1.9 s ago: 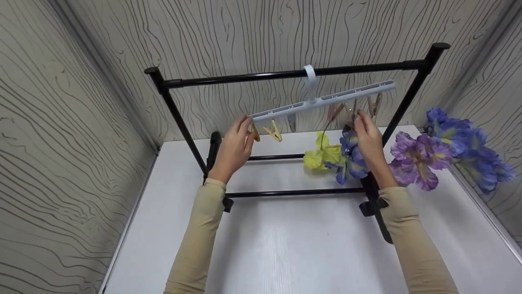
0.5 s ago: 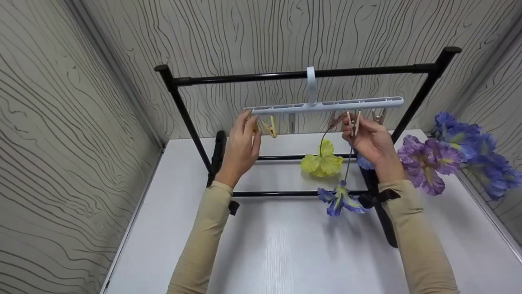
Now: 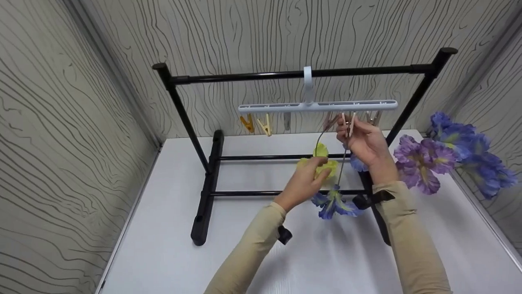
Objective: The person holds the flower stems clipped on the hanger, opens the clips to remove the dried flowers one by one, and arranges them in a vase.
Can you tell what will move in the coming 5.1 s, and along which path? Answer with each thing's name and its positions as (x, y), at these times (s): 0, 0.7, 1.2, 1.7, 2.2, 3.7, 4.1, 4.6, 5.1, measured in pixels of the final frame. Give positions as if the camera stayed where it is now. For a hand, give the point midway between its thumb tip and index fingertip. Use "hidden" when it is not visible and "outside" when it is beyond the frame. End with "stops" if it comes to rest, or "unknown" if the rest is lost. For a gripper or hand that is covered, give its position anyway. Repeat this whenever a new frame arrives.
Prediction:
blue iris flower: (335, 203) (332, 212) (313, 210) (297, 208) (283, 205) (256, 172) (258, 172) (284, 175) (307, 177)
left hand: (335, 170) (348, 176) (333, 179) (318, 179) (309, 178) (301, 186) (303, 184) (308, 173) (301, 163)
right hand: (355, 123) (355, 124) (351, 123) (351, 126) (354, 135) (326, 193) (328, 192) (350, 196) (376, 203)

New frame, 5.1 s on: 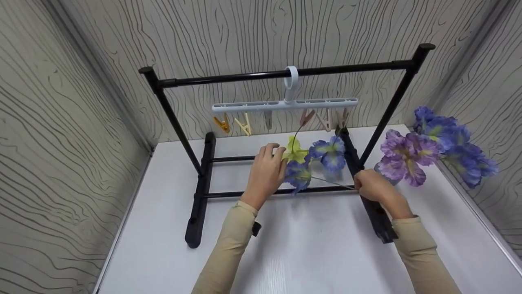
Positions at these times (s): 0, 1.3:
blue iris flower: (299, 175) (393, 117)
right hand: (366, 197) (399, 175)

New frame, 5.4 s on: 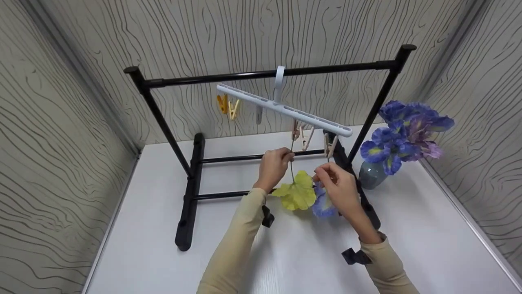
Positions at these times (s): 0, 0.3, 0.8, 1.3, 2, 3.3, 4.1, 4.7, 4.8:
yellow iris flower: (296, 192) (296, 196) (298, 204) (295, 207) (272, 212) (216, 180) (216, 187) (221, 175) (220, 171)
left hand: (299, 162) (299, 164) (300, 167) (299, 168) (297, 173) (277, 190) (265, 190) (274, 187) (278, 191)
right hand: (322, 177) (319, 163) (310, 140) (300, 133) (308, 127) (292, 199) (289, 198) (294, 182) (294, 179)

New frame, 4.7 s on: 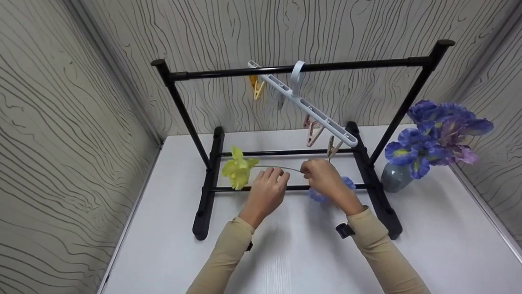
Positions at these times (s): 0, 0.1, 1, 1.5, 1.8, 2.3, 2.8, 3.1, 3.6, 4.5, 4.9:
yellow iris flower: (239, 169) (238, 165) (270, 98) (306, 81) (374, 56) (414, 80) (463, 85) (483, 90) (484, 98) (494, 100) (433, 124)
left hand: (291, 185) (296, 189) (315, 198) (312, 200) (311, 202) (309, 203) (306, 205) (304, 206) (304, 208) (302, 210) (300, 210)
right hand: (312, 181) (313, 177) (332, 165) (356, 164) (373, 158) (388, 145) (405, 134) (420, 133) (449, 137) (447, 142) (421, 161)

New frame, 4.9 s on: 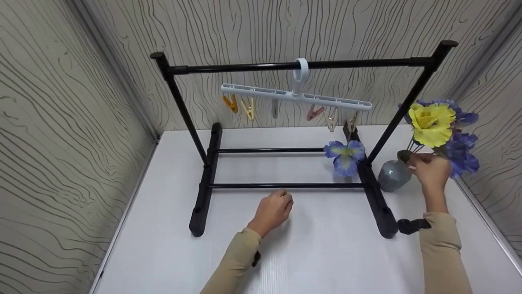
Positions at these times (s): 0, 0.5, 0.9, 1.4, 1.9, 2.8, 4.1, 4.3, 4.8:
light blue clip hanger: (296, 96) (296, 96) (296, 96) (288, 98) (282, 99) (272, 100) stops
blue iris flower: (345, 157) (345, 157) (345, 157) (345, 157) (331, 197) (324, 213) (257, 192) (252, 186) (248, 175)
left hand: (297, 208) (300, 207) (301, 200) (317, 176) (328, 182) (326, 184) (296, 185) (293, 186) (290, 189)
right hand: (419, 162) (369, 148) (356, 129) (342, 137) (336, 138) (331, 136) (348, 143) (333, 155) (311, 193)

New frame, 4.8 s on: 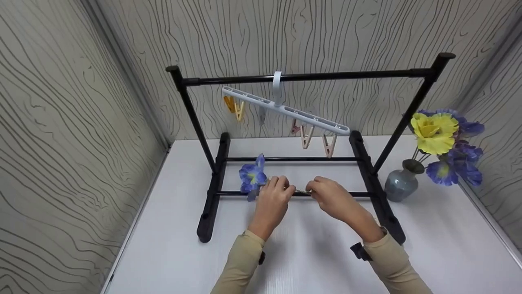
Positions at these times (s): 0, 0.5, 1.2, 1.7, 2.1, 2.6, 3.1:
blue iris flower: (254, 176) (265, 169) (260, 178) (289, 146) (359, 106) (466, 102) (495, 113)
left hand: (295, 196) (298, 198) (300, 199) (305, 204) (299, 208) (295, 217) (292, 223)
right hand: (316, 200) (310, 212) (317, 201) (341, 183) (366, 169) (413, 151) (437, 150)

